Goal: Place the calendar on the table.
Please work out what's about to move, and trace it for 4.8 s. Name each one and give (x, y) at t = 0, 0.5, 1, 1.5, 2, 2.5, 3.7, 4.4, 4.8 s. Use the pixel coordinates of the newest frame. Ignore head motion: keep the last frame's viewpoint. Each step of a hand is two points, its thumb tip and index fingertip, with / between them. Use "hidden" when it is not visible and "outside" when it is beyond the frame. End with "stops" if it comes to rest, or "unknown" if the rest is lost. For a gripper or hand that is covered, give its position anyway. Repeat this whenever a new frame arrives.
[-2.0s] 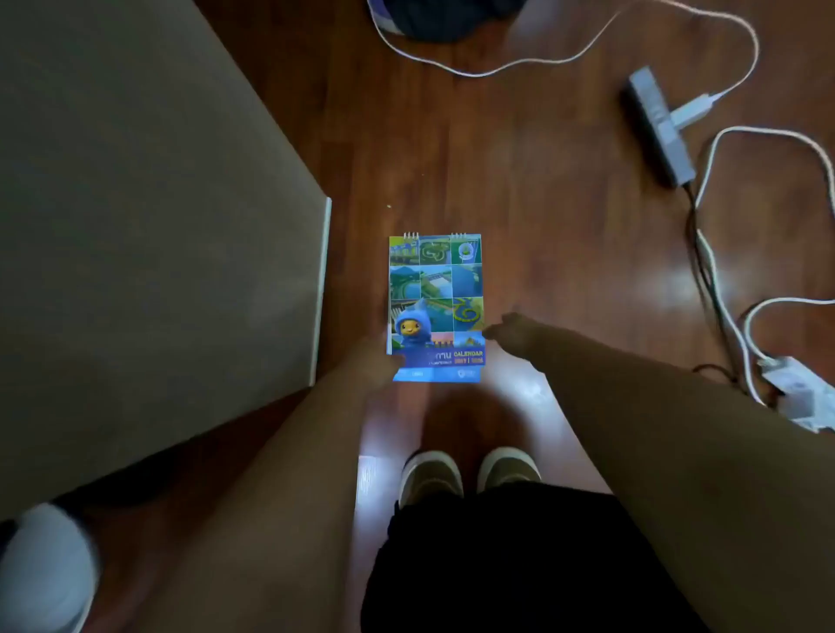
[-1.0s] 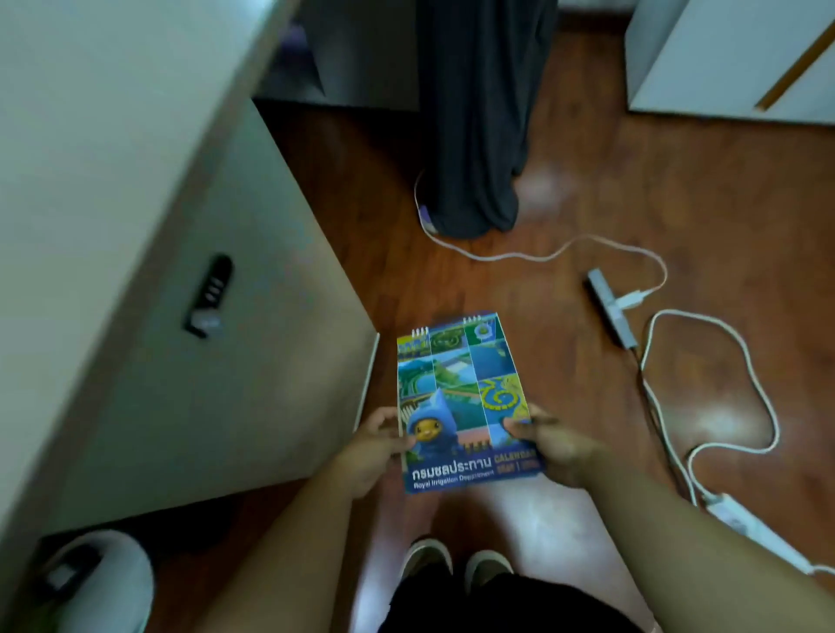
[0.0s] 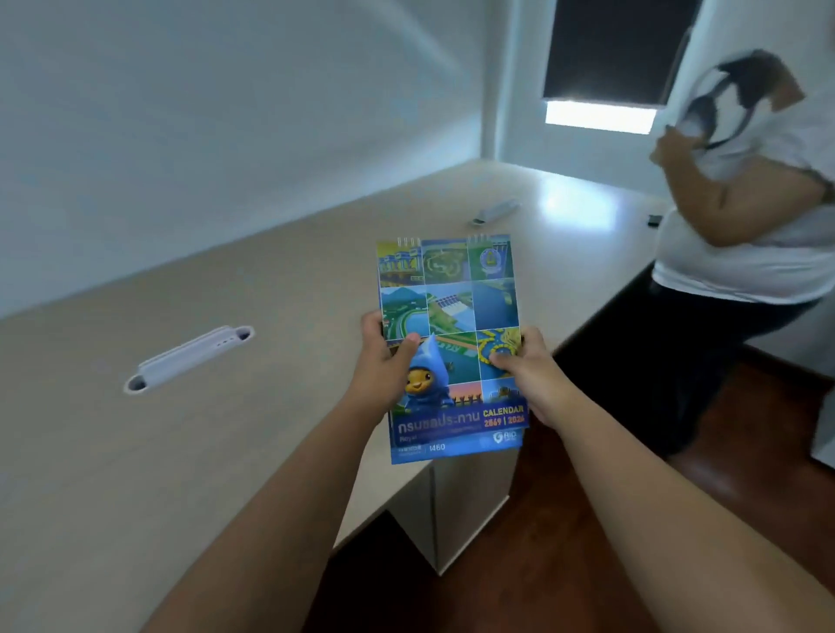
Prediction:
blue spiral-bound desk calendar: (451, 347) (248, 371) (204, 376) (209, 374) (210, 376) (213, 376) (209, 372) (195, 353) (196, 354)
left hand: (413, 334)/(399, 320) (198, 366)/(170, 346) (145, 369)/(126, 377) (148, 372)/(132, 381) (149, 378)/(134, 381) (151, 381)/(137, 383) (125, 350)/(122, 367) (132, 343)/(140, 354) (157, 373)/(152, 369)
right hand: (490, 356)/(502, 341) (283, 347)/(287, 325) (231, 338)/(244, 331) (226, 335)/(248, 329) (232, 338)/(244, 333) (231, 331)/(243, 333) (213, 335)/(223, 319) (211, 330)/(216, 316) (239, 352)/(242, 330)

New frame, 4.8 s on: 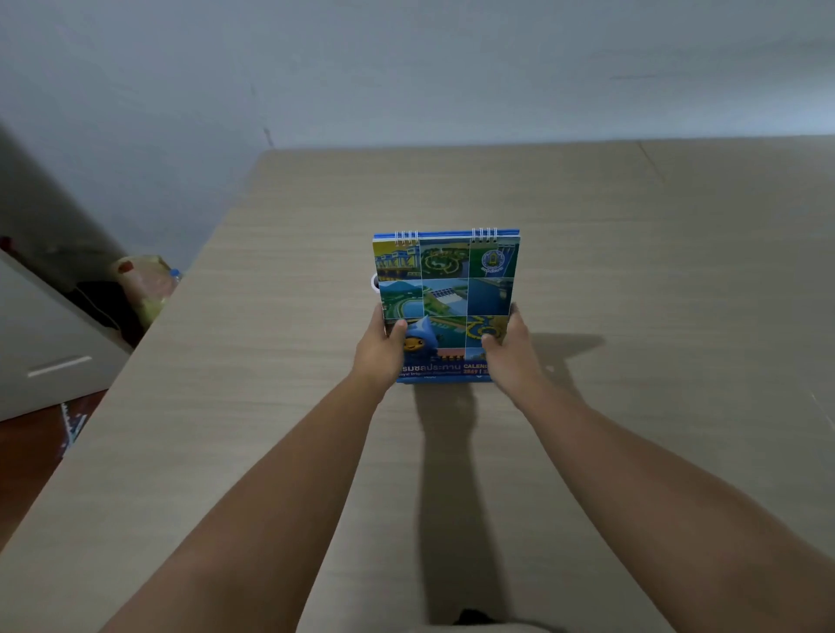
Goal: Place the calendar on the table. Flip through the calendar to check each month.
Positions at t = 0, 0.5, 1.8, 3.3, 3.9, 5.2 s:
blue spiral-bound desk calendar: (445, 309) (446, 316) (446, 297) (444, 312) (444, 313) (463, 331)
left hand: (400, 318)/(398, 305) (419, 355)/(408, 330) (368, 249)/(402, 266) (367, 247)/(391, 269) (371, 264)/(390, 269) (402, 291)/(408, 271)
right hand: (489, 334)/(506, 303) (487, 359)/(495, 327) (474, 311)/(480, 280) (499, 159)/(513, 130) (466, 309)/(501, 274) (541, 229)/(549, 218)

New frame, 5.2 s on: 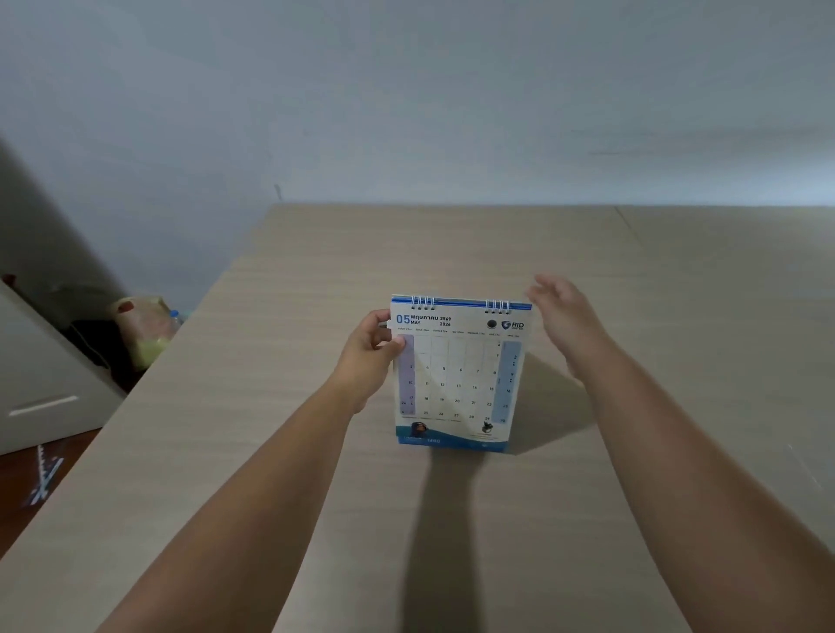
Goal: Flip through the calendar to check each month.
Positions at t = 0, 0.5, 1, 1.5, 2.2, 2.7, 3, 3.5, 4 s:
blue spiral-bound desk calendar: (457, 375) (458, 381) (462, 391) (463, 404) (453, 387) (454, 384) (449, 384) (433, 343) (436, 333)
left hand: (401, 337)/(407, 318) (397, 343)/(397, 326) (381, 331)/(403, 332) (387, 330)/(408, 345) (390, 351)/(402, 339) (392, 348)/(404, 344) (375, 299)/(399, 328) (369, 266)/(378, 284) (382, 263)/(392, 283)
right hand: (527, 284)/(534, 274) (488, 385)/(517, 353) (522, 378)/(529, 376) (519, 443)/(500, 432) (536, 199)/(485, 224) (504, 315)/(515, 329) (510, 302)/(499, 326) (492, 258)/(492, 284) (492, 265)/(503, 297)

